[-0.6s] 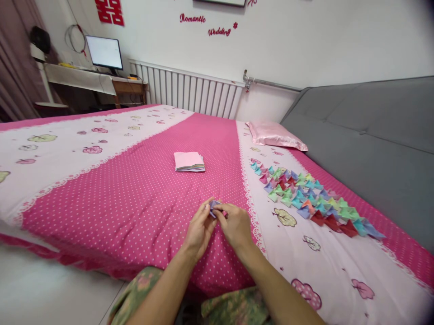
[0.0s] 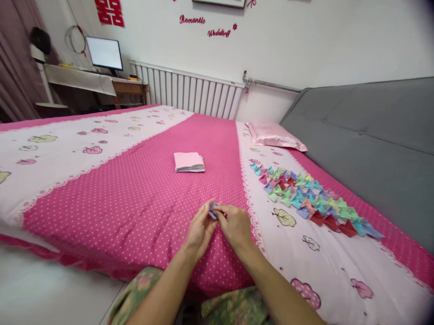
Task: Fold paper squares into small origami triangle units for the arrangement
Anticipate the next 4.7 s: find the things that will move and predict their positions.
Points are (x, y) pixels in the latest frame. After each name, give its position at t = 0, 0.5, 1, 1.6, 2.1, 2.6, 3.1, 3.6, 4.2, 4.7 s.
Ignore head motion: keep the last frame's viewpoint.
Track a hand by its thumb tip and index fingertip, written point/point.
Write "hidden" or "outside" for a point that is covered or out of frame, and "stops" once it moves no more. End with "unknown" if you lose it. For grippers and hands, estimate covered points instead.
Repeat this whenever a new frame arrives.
purple folded origami piece: (213, 209) (209, 207) (207, 209) (209, 206) (209, 207) (208, 208) (209, 213) (207, 215) (249, 202) (300, 209)
left hand: (210, 206)/(214, 200) (202, 201)/(209, 197) (202, 201)/(209, 200) (210, 208)/(209, 200) (212, 209)/(211, 201) (212, 208)/(211, 202) (201, 202)/(211, 202) (193, 197)/(210, 203) (208, 201)/(202, 197) (217, 209)/(206, 200)
right hand: (217, 210)/(211, 208) (217, 211)/(214, 195) (223, 212)/(212, 204) (220, 216)/(212, 214) (219, 216)/(213, 215) (217, 218)/(212, 217) (222, 217)/(214, 210) (211, 221)/(208, 220) (257, 210)/(254, 210) (309, 215)/(303, 214)

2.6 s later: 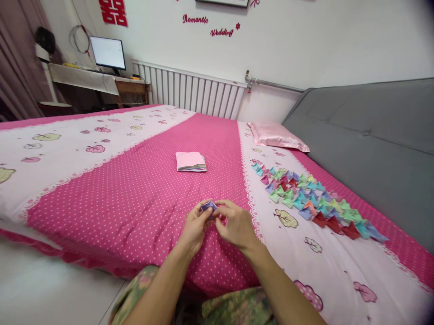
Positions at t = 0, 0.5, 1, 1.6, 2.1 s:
purple folded origami piece: (210, 208) (210, 212) (208, 214) (251, 202) (303, 210)
left hand: (213, 208)/(212, 202) (202, 202)/(212, 202) (194, 196)/(212, 203) (209, 201)/(203, 197) (219, 209)/(207, 200)
right hand: (219, 217)/(213, 217) (223, 217)/(216, 210) (213, 221)/(210, 220) (258, 210)/(256, 211) (311, 216)/(305, 215)

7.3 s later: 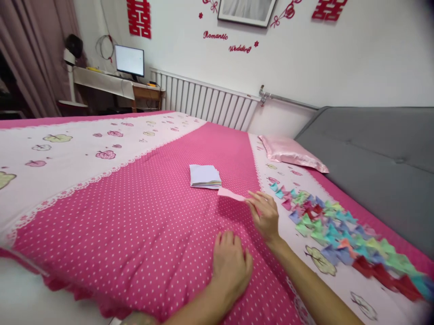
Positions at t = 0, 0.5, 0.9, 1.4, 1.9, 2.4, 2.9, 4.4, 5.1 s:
pink paper square: (232, 194) (265, 261) (259, 249) (254, 250) (252, 247) (261, 253) (254, 247) (254, 248) (256, 228)
left hand: (245, 247)/(241, 241) (245, 236)/(242, 230) (260, 258)/(260, 234) (254, 243)/(251, 227) (235, 229)/(227, 215) (259, 256)/(258, 232) (252, 250)/(249, 232) (224, 233)/(221, 226) (206, 222)/(217, 220)
right hand: (248, 203)/(244, 198) (288, 276)/(275, 264) (249, 235)/(250, 221) (256, 238)/(258, 225) (272, 240)/(278, 229) (254, 243)/(251, 224) (252, 241)/(253, 228) (273, 246)/(282, 239) (275, 233)/(271, 213)

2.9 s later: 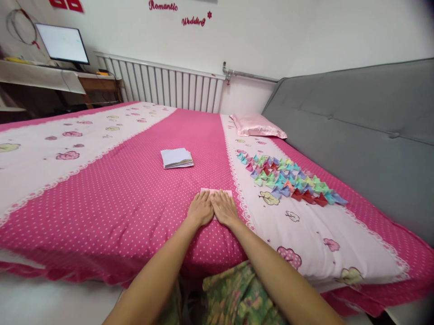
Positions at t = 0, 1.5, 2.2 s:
pink paper square: (216, 202) (216, 203) (198, 179)
left hand: (214, 204)/(214, 194) (189, 197)/(189, 194) (167, 188)/(180, 188)
right hand: (212, 197)/(216, 191) (229, 198)/(238, 193) (210, 179)/(211, 169)

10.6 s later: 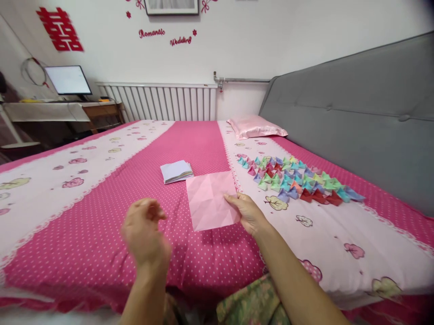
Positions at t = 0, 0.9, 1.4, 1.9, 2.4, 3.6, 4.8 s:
pink paper square: (212, 200) (209, 211) (208, 218) (214, 234) (217, 254) (207, 219) (203, 213)
left hand: (144, 207)/(154, 202) (207, 213)/(205, 200) (203, 215)/(212, 213) (214, 228)/(219, 236) (220, 239)/(219, 252) (189, 210)/(195, 212) (192, 212)/(198, 214)
right hand: (223, 196)/(224, 195) (210, 208)/(208, 206) (215, 207)/(222, 191) (219, 210)/(219, 195) (212, 235)/(209, 235) (226, 203)/(226, 206) (219, 209)/(220, 198)

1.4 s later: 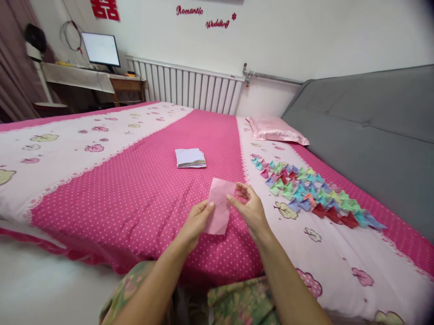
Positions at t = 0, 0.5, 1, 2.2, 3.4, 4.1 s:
pink paper square: (219, 206) (224, 222) (223, 242) (218, 207) (215, 200) (216, 198)
left hand: (217, 203)/(223, 203) (225, 217)/(228, 226) (229, 228)/(225, 241) (203, 195)/(206, 198) (205, 197)/(209, 200) (205, 196)/(210, 196)
right hand: (229, 197)/(237, 184) (233, 201)/(234, 186) (220, 223)/(218, 222) (239, 196)/(238, 199) (233, 200)/(234, 190) (233, 199)/(236, 186)

